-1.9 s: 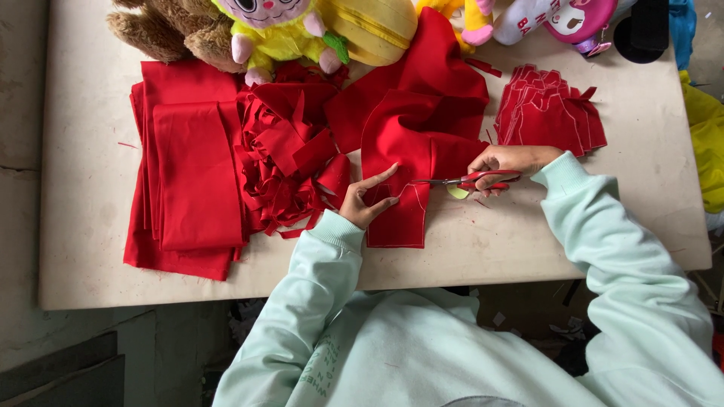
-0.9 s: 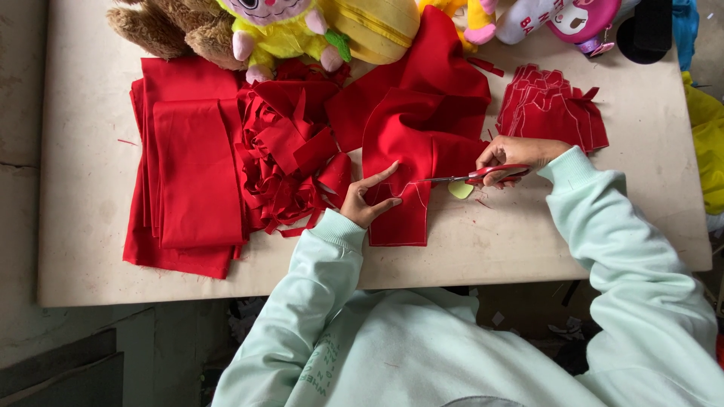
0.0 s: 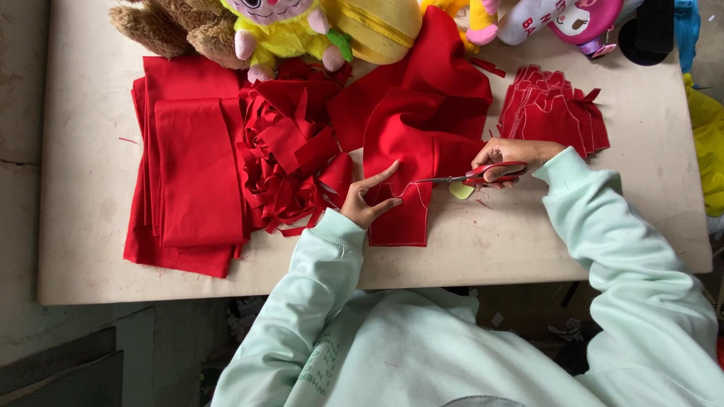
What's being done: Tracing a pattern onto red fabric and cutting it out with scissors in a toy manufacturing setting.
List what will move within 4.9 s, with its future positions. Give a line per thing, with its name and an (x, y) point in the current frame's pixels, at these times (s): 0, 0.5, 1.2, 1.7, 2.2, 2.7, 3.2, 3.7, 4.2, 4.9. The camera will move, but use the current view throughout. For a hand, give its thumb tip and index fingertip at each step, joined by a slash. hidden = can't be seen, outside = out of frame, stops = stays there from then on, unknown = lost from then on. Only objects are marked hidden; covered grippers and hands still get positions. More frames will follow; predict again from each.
red-handled scissors: (471, 177) (465, 180) (465, 179) (457, 181) (460, 179) (452, 181) (454, 180) (445, 181) (448, 180) (440, 182)
right hand: (482, 182)/(480, 188) (475, 188)/(470, 193) (477, 191)/(472, 191) (469, 185)/(465, 191) (473, 190)/(469, 190) (461, 191)/(457, 193) (464, 191)/(461, 189) (453, 194)/(452, 194) (456, 194)/(456, 192) (450, 196)/(448, 194)

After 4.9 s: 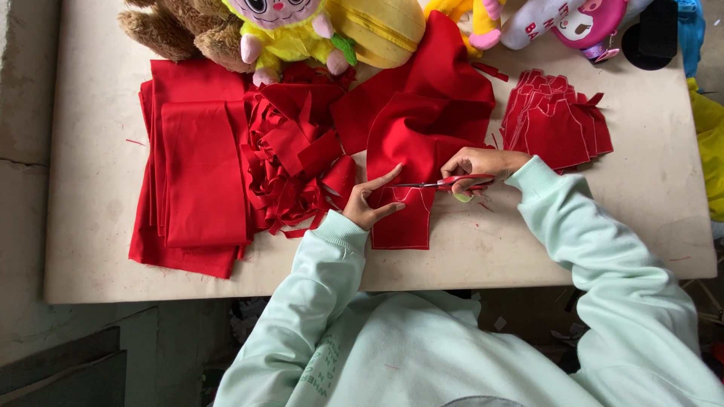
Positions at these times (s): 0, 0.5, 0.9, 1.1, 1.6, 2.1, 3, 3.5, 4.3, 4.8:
red-handled scissors: (442, 184) (445, 182) (437, 187) (438, 186) (438, 185) (429, 187) (423, 188) stops
left hand: (404, 206)/(401, 164) (397, 193)/(395, 160) (400, 199)/(398, 161) (401, 199)/(398, 161) (401, 200)/(397, 161) (401, 200)/(397, 162) (402, 203)/(397, 161) (402, 203)/(397, 161) (402, 206)/(392, 155) (404, 208)/(390, 153)
right hand: (452, 198)/(450, 196) (453, 195)/(454, 191) (445, 198)/(443, 200) (447, 195)/(446, 197) (447, 195)/(448, 194) (436, 196)/(443, 194) (429, 200)/(435, 197) (430, 197)/(437, 195) (428, 199)/(435, 193) (435, 195)/(433, 195)

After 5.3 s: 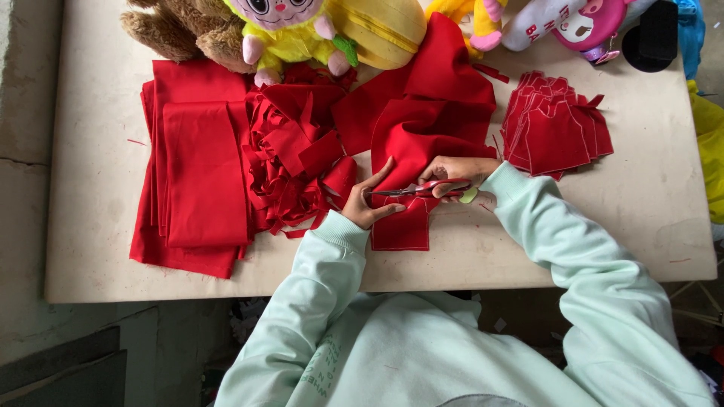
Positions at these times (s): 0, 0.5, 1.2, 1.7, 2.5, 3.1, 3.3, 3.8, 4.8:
red-handled scissors: (420, 191) (416, 191) (420, 159) (449, 139) (442, 209) (443, 220) stops
red fabric piece with chalk outline: (402, 222) (400, 221) (399, 219) (402, 199) (371, 157) stops
left hand: (406, 210)/(394, 158) (407, 211)/(395, 159) (401, 208)/(381, 149) (400, 209)/(401, 188) (378, 177)/(374, 157) (381, 183)/(370, 159) stops
right hand: (432, 199)/(433, 197) (427, 199)/(426, 197) (417, 192)/(412, 168) (415, 170)/(432, 152) (449, 232)/(427, 222) (444, 247)/(430, 232) stops

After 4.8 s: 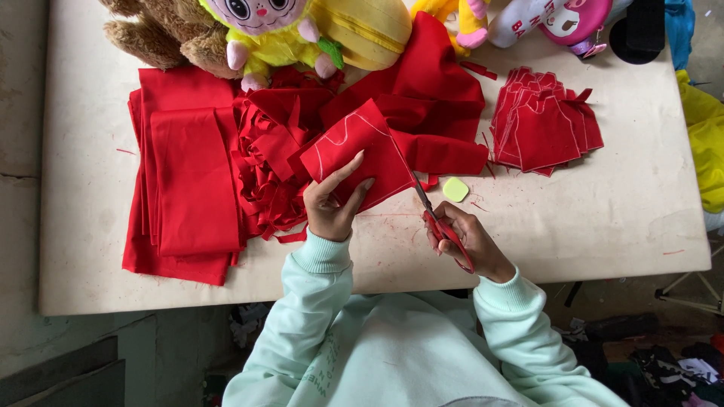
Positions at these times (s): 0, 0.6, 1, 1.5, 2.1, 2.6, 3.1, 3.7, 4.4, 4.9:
left hand: (371, 183)/(360, 159) (373, 185)/(362, 161) (372, 186)/(361, 162) (377, 185)/(361, 157) (382, 189)/(365, 157) (384, 192)/(367, 161) (382, 191)/(366, 160) (384, 191)/(367, 158) stops

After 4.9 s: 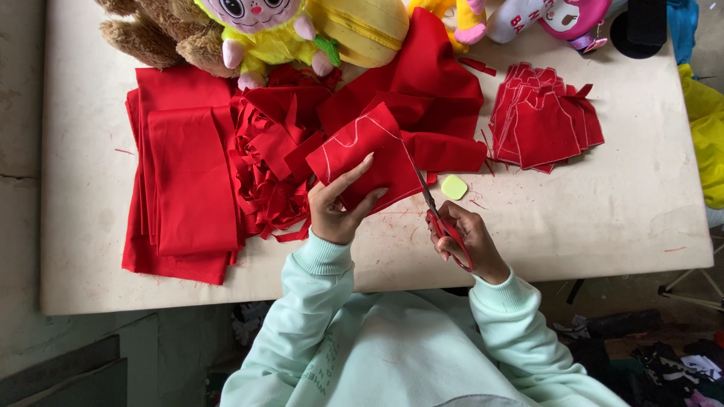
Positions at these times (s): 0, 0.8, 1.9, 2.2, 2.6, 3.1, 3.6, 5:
red fabric piece with chalk outline: (365, 161) (374, 166) (377, 167) (377, 167) (377, 167) (380, 169) stops
left hand: (383, 194)/(368, 162) (390, 200)/(377, 168) (392, 203)/(380, 169) (392, 201)/(380, 168) (394, 200)/(380, 165) (395, 203)/(383, 167) (395, 201)/(383, 167) (398, 204)/(389, 172)

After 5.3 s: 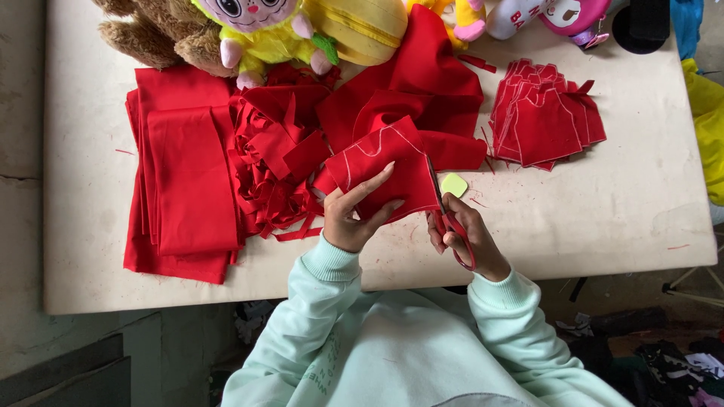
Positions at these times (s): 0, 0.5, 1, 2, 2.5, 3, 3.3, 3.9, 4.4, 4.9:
red fabric piece with chalk outline: (384, 172) (383, 171) (385, 170) (382, 176) (379, 182) (375, 183) (374, 184) (377, 189) stops
right hand: (443, 239)/(435, 228) (441, 238)/(436, 224) (443, 239)/(434, 226) (440, 235)/(438, 224) (447, 241)/(439, 226) (451, 248)/(443, 231) stops

